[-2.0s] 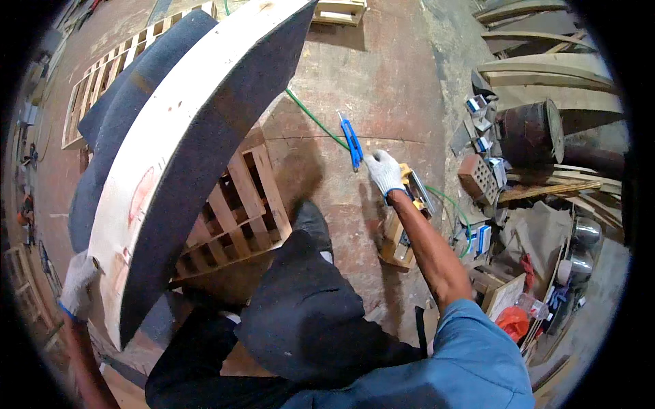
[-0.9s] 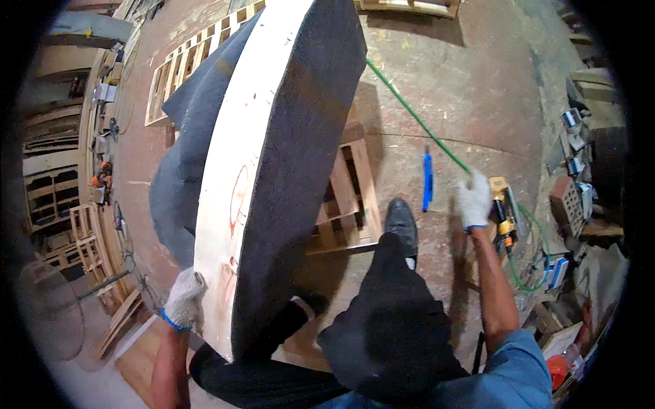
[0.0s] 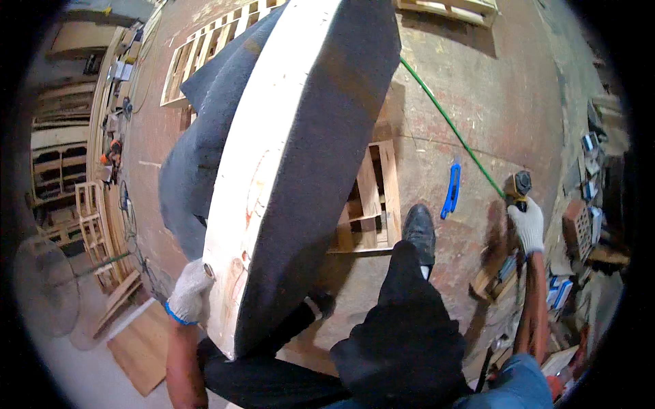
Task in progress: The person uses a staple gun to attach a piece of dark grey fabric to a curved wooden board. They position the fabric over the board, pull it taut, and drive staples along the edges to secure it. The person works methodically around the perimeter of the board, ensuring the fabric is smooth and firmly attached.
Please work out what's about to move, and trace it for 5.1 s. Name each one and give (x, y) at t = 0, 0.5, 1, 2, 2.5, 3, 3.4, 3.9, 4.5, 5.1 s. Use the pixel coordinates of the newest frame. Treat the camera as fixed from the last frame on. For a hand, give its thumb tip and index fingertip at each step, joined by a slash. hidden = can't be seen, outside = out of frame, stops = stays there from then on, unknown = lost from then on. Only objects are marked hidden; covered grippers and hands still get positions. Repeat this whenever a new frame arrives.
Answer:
curved wooden frame with fabric backing: (287, 158) (305, 159) (295, 175) (295, 176) (339, 167) (363, 180) (327, 145) (335, 136) (344, 127) (336, 135)
blue utility knife: (450, 190) (450, 190) (450, 190) (450, 190) (445, 180) (488, 177) (509, 87) (433, 11) stops
yellow pneumatic staple gun: (519, 194) (427, 180) (418, 172) (508, 229) (493, 239) stops
left hand: (207, 277)/(218, 259) (227, 281)/(238, 270) (236, 286)/(237, 273) (228, 287)/(225, 271) (257, 304)/(270, 289) (282, 301)/(294, 291) (257, 284)/(266, 278) (261, 296)/(270, 290) (259, 301)/(274, 286) (259, 302)/(274, 288)
right hand: (513, 207)/(518, 202) (417, 237)/(421, 194) (410, 210)/(411, 183) (499, 234)/(508, 225) (436, 187)/(447, 190) (479, 174)/(471, 173) (490, 79)/(481, 85) outside/(421, 13) outside/(419, 16) outside/(414, 12)

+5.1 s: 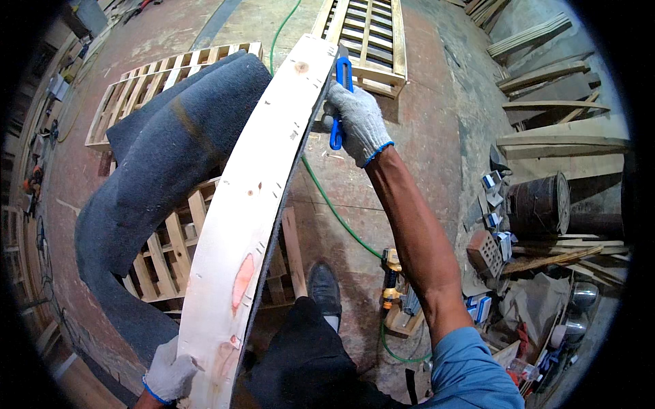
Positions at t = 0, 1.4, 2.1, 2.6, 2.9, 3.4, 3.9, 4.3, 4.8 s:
blue utility knife: (341, 100) (358, 101) (352, 137) (350, 136) (349, 143) (346, 141) (332, 177) (325, 179) (330, 182)
right hand: (330, 84)/(328, 98) (339, 97)/(348, 106) (332, 135)/(347, 145) (329, 133)/(340, 141) (328, 139)/(339, 148) (325, 138)/(334, 148) (313, 180)/(328, 186) (304, 181)/(316, 189) (308, 184)/(323, 194)

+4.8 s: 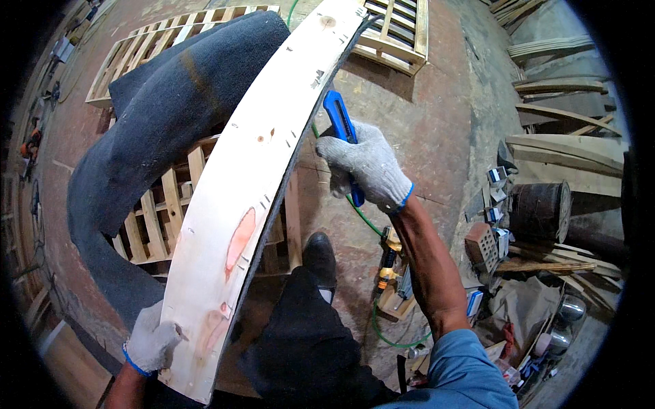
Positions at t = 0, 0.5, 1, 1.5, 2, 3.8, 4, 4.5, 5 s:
curved wooden frame with fabric backing: (249, 174) (246, 175) (246, 175) (256, 179) (251, 177) (246, 183) (243, 183) (241, 186) (217, 225)
blue utility knife: (345, 143) (336, 139) (338, 156) (348, 169) (348, 172) (348, 166) (345, 169) (318, 234) (332, 215)
left hand: (172, 326)/(184, 316) (170, 327)/(181, 315) (172, 324)/(180, 321) (177, 322)/(185, 318) (172, 319)/(176, 320) (171, 312)/(174, 317) (172, 310)/(173, 316) (174, 308)/(174, 312) (165, 279)/(174, 286)
right hand: (321, 143)/(334, 156) (310, 141)/(323, 149) (313, 159)/(329, 165) (323, 171)/(336, 180) (322, 176)/(339, 185) (328, 168)/(347, 176) (325, 173)/(343, 186) (298, 244)/(320, 245) (312, 224)/(336, 232)

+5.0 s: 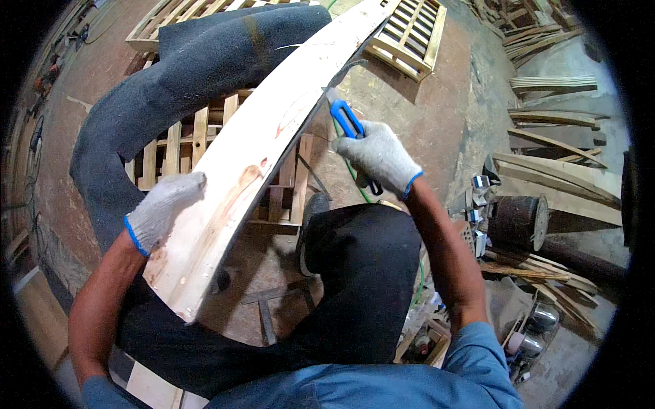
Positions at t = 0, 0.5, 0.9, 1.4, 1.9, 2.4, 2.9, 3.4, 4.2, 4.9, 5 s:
curved wooden frame with fabric backing: (261, 138) (294, 135) (284, 136) (287, 136) (293, 130) (294, 136) (272, 124) (290, 141) (291, 82) (391, 10) (391, 10)
blue utility knife: (355, 141) (376, 119) (369, 125) (360, 146) (366, 141) (308, 295) (375, 306) (429, 223) (402, 229) (369, 230) (365, 224)
left hand: (197, 176)/(200, 189) (238, 153)/(262, 157) (230, 148)/(252, 151) (228, 147)/(248, 145) (233, 135)/(253, 134) (233, 133)/(252, 127) (213, 137)/(234, 136) (256, 195)/(258, 200) (306, 133)/(298, 128) (352, 134)/(339, 124) (293, 160)/(279, 154)
right hand: (340, 145)/(356, 155) (356, 119)/(368, 125) (349, 125)/(363, 133) (340, 152)/(352, 156) (345, 145)/(357, 149) (295, 322)/(310, 307) (339, 321)/(347, 311) (431, 206)/(425, 208) (400, 217)/(397, 221) (364, 224)/(362, 229) (359, 221)/(359, 228)

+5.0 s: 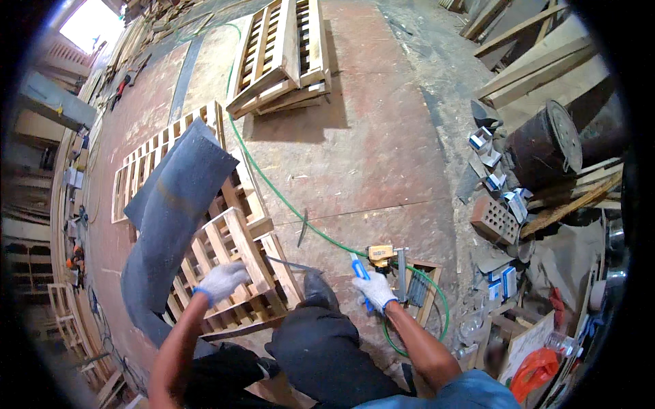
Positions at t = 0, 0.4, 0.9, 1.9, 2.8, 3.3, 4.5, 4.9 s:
blue utility knife: (362, 280) (406, 217) (401, 221) stops
large dark grey fabric sheet: (172, 217) (172, 217) (172, 217) (177, 232) (177, 243) (177, 243) (179, 283) (197, 268)
curved slatted wooden frame: (223, 264) (225, 262) (219, 266) (226, 278) (227, 283) (237, 280) (207, 322) (217, 324)
left hand: (248, 276)/(244, 270) (211, 322)/(208, 315) (196, 305)/(198, 302) (177, 314)/(183, 303) (181, 313)/(175, 312) (198, 322)/(198, 318) (183, 349)/(182, 346) (167, 345)/(166, 344)
right hand: (354, 281)/(359, 285) (401, 222)/(404, 222) (346, 238)/(352, 226) (235, 130)/(233, 134) (257, 251)/(267, 242) (277, 237)/(285, 231) (295, 185)/(302, 178) (291, 239)/(296, 247)

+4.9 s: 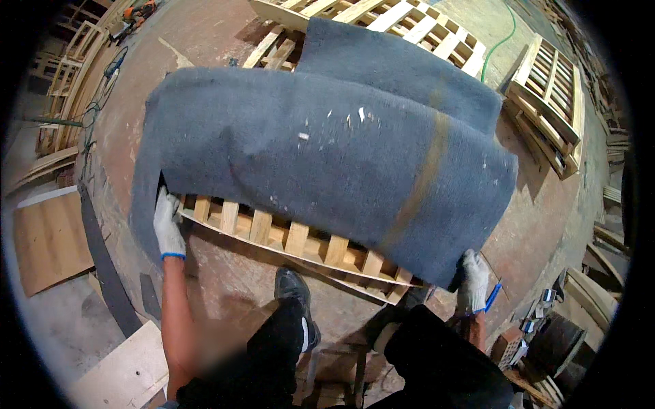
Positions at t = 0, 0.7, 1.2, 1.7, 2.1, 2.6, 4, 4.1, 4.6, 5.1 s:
large dark grey fabric sheet: (327, 153) (354, 58) (371, 55) (323, 171) (319, 179) (306, 188) (341, 153) (344, 154) (347, 155) (366, 163)
left hand: (171, 198)/(167, 189) (167, 50)/(174, 41) (110, 69)/(114, 57) (163, 182)/(164, 177) (156, 184)/(158, 180) (162, 195)/(165, 190) (444, 257)/(475, 243) (464, 216)/(484, 198) (431, 198)/(447, 177) (445, 242)/(457, 235)
right hand: (470, 250)/(463, 259) (581, 82)/(583, 53) (576, 139)/(558, 130) (446, 247)/(444, 259) (439, 249)/(447, 258) (438, 247)/(455, 236) (431, 252)/(452, 244) (428, 246)/(448, 238) (429, 247)/(447, 239) (436, 249)/(444, 242)

